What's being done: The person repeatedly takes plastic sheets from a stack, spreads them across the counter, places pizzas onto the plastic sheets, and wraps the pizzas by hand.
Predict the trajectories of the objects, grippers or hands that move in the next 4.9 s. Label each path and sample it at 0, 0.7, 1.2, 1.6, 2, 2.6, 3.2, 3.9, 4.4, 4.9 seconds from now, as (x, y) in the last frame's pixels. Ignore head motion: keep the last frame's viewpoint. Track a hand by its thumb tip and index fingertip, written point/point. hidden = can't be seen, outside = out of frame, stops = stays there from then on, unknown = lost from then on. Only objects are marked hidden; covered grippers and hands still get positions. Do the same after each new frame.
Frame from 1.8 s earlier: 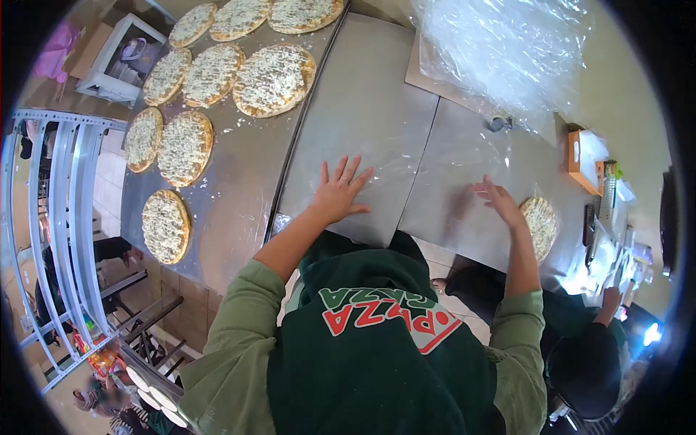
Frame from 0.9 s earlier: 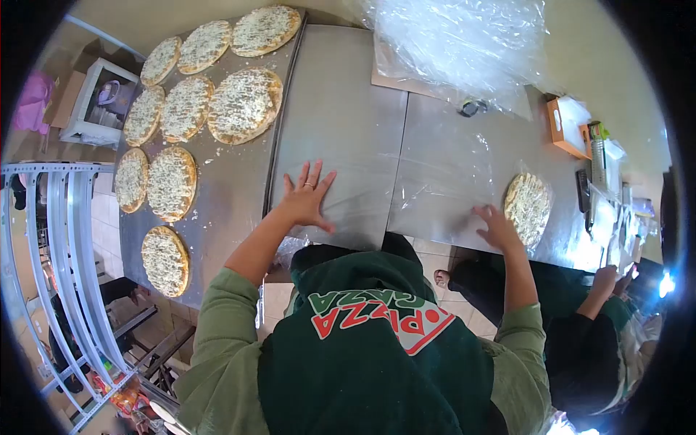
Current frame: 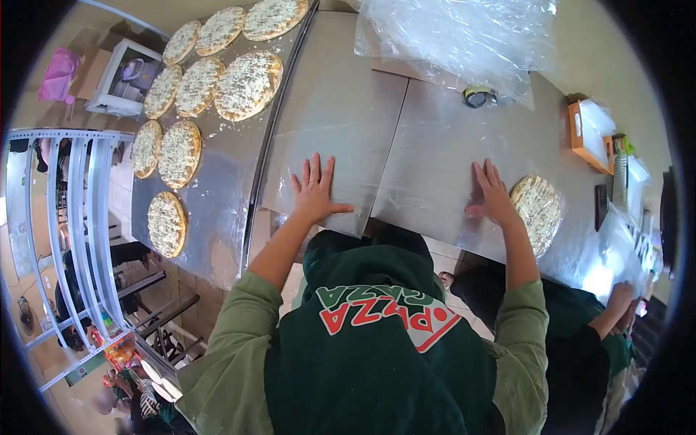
round cheese pizza: (179, 153) (179, 153) (174, 150) (183, 155) (318, 164) (410, 170) (410, 170) (388, 172) (402, 173) (402, 173)
clear plastic sheet: (397, 187) (378, 178) (383, 174) (371, 164) (401, 178) (406, 177) (369, 169) (406, 179) (446, 175) (434, 178)
left hand: (349, 211)/(330, 158) (277, 178)/(239, 156) (164, 197)/(177, 169) (163, 167)/(168, 148) (276, 157)/(298, 145) (367, 153)/(387, 153) (298, 134)/(294, 129) (386, 183)/(390, 142) (468, 195)/(491, 165) (493, 171)/(514, 132)
right hand: (471, 212)/(477, 163) (473, 211)/(469, 170) (471, 194)/(473, 166) (469, 189)/(475, 168) (468, 202)/(478, 176) (471, 199)/(479, 181) (290, 216)/(290, 210) (427, 213)/(426, 216) (488, 205)/(494, 207) (494, 201)/(497, 198)

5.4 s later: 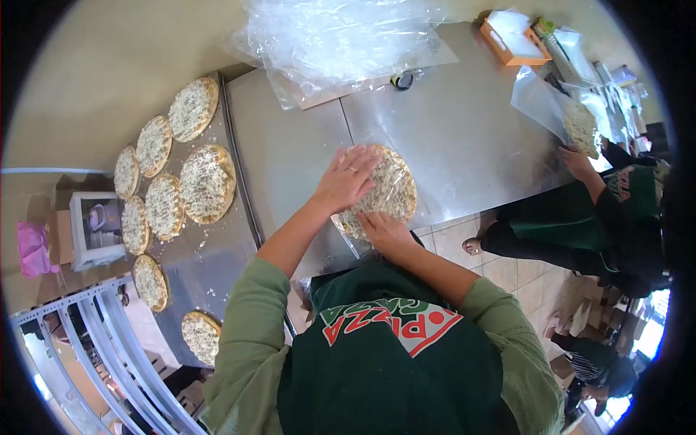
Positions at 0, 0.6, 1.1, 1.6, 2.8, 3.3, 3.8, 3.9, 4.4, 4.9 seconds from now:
round cheese pizza: (374, 190) (366, 191) (474, 155) (506, 149) stops
clear plastic sheet: (374, 192) (368, 193) (475, 155) (508, 149) stops
clear plastic sheet: hidden hidden hidden (352, 36) (339, 194) (364, 191) (327, 260) (304, 255) (245, 229) (315, 193)
left hand: (372, 185)/(377, 158) (313, 218)/(313, 213) (430, 70)/(426, 46) outside (301, 230)/(316, 221) (307, 185)/(308, 180) (284, 206)/(281, 205) (252, 218)/(251, 215) (272, 220)/(260, 214) (268, 211)/(274, 219)
right hand: (371, 234)/(362, 215) (380, 170)/(379, 161) (499, 148)/(498, 141) (518, 97)/(530, 85) (370, 153)/(362, 112) (408, 184)/(413, 145) (314, 204)/(287, 167) (306, 213)/(296, 198) (277, 207)/(262, 208) (366, 172)/(361, 175)

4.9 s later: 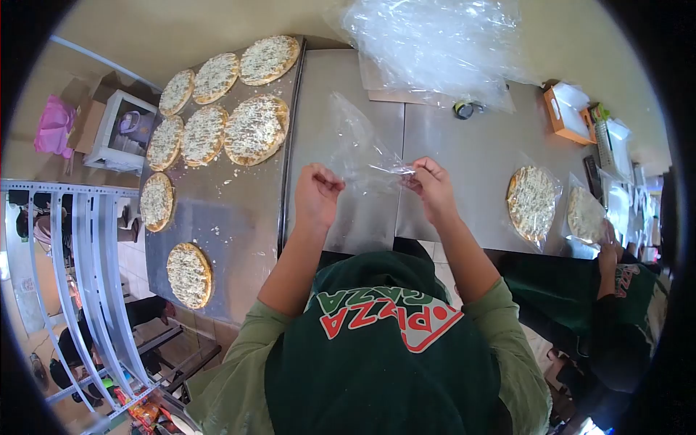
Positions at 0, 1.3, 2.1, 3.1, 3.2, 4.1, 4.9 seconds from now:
round cheese pizza: (189, 275) (189, 275) (189, 275) (189, 275) (189, 275) (181, 271) (362, 187)
clear plastic sheet: (367, 169) (403, 194) (402, 180) (409, 188) (405, 189) (400, 193) (420, 191)
left hand: (317, 168)/(320, 176) (303, 189)/(293, 183) (355, 197)/(346, 177) (381, 220)/(369, 183) (381, 230)/(367, 187) (174, 303)/(175, 278) (329, 177)/(347, 163)
right hand: (415, 169)/(410, 170) (483, 169)/(486, 153) (466, 201)/(466, 178) (470, 211)/(464, 177) (479, 215)/(474, 179) (470, 202)/(467, 178) (479, 196)/(478, 178)

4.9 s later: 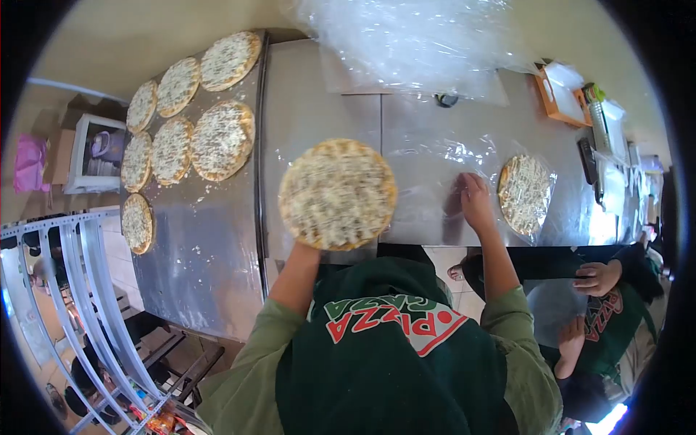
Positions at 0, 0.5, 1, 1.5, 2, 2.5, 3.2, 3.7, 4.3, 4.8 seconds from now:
round cheese pizza: (338, 194) (402, 177) (402, 177) (348, 190) (365, 190) (377, 188) stops
clear plastic sheet: (402, 190) (399, 188) (373, 186) (343, 190) (398, 187) (423, 183) (403, 190) (374, 194) (381, 195) (383, 194)
left hand: (301, 188)/(319, 171) (374, 167)/(389, 157) (293, 150)/(286, 143) (233, 135)/(245, 125) (376, 191)/(371, 159) (442, 192)/(461, 148) (388, 199)/(394, 162) (364, 175)/(367, 145) (376, 190)/(370, 153) (333, 196)/(318, 188)
right hand: (467, 193)/(466, 174) (467, 191)/(465, 179) (293, 237)/(289, 225) (352, 227)/(352, 226) (431, 213)/(439, 211) (473, 191)/(471, 192) (454, 193)/(452, 185) (365, 236)/(365, 228) (416, 218)/(429, 204) (412, 185)/(416, 177)

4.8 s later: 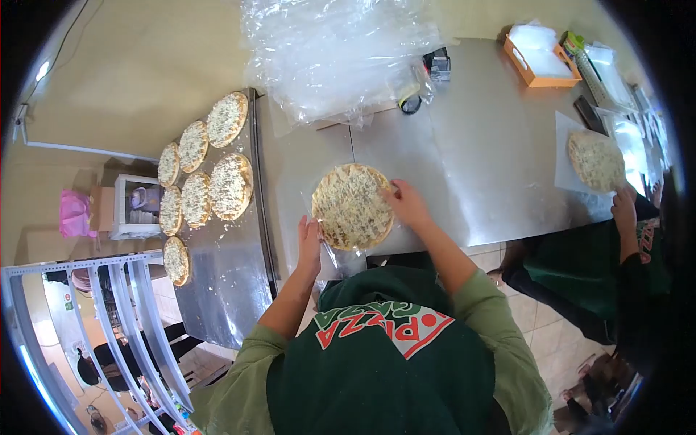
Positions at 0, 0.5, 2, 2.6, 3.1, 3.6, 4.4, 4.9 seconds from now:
round cheese pizza: (353, 207) (477, 183) (519, 173) stops
clear plastic sheet: (352, 210) (478, 183) (520, 174) stops
clear plastic sheet: hidden hidden (259, 221) (312, 194) (312, 200) (346, 213) (382, 208) (370, 209)
left hand: (314, 219)/(307, 215) (403, 156)/(396, 134) (222, 217)/(253, 206) (341, 207)/(329, 204) (277, 207)/(285, 219) (261, 206)/(266, 218) (368, 224)/(367, 181) (322, 228)/(316, 184)
right hand: (384, 197)/(392, 189) (505, 190)/(507, 182) (275, 163)/(278, 136) (355, 198)/(349, 196) (362, 184)/(359, 185) (444, 172)/(444, 170) (472, 159)/(471, 140) (451, 220)/(434, 168)

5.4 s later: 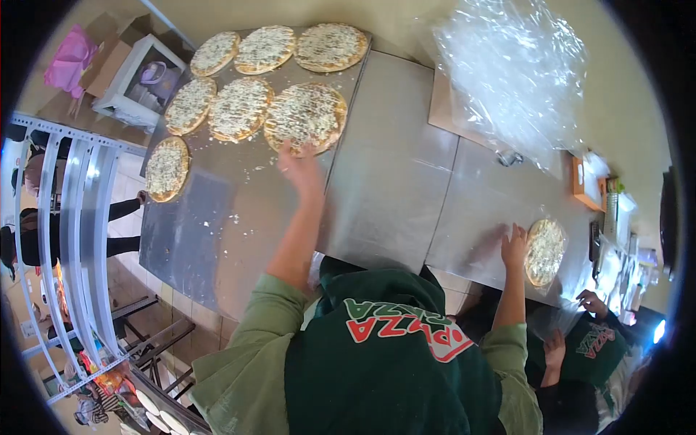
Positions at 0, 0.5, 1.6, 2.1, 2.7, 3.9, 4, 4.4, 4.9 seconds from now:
round cheese pizza: (306, 119) (303, 117) (475, 225) (472, 223) (472, 223) (477, 226) (477, 226) (470, 225) (468, 225)
clear plastic sheet: (419, 217) (423, 213) (459, 225) (433, 221) (457, 216) (484, 230) (481, 229) (472, 227) (474, 228)
left hand: (306, 143)/(288, 143) (252, 125)/(281, 116) (457, 204)/(470, 205) (372, 150)/(367, 138) (396, 147)/(402, 150) (489, 211)/(498, 195) (491, 211)/(505, 197) (460, 195)/(458, 172) (453, 209)/(449, 207)
right hand: (502, 238)/(514, 224) (496, 247)/(505, 232) (504, 253)/(512, 242) (373, 245)/(377, 219) (470, 237)/(468, 235) (475, 250)/(482, 232) (460, 250)/(468, 233) (481, 245)/(487, 236) (496, 232)/(494, 218)

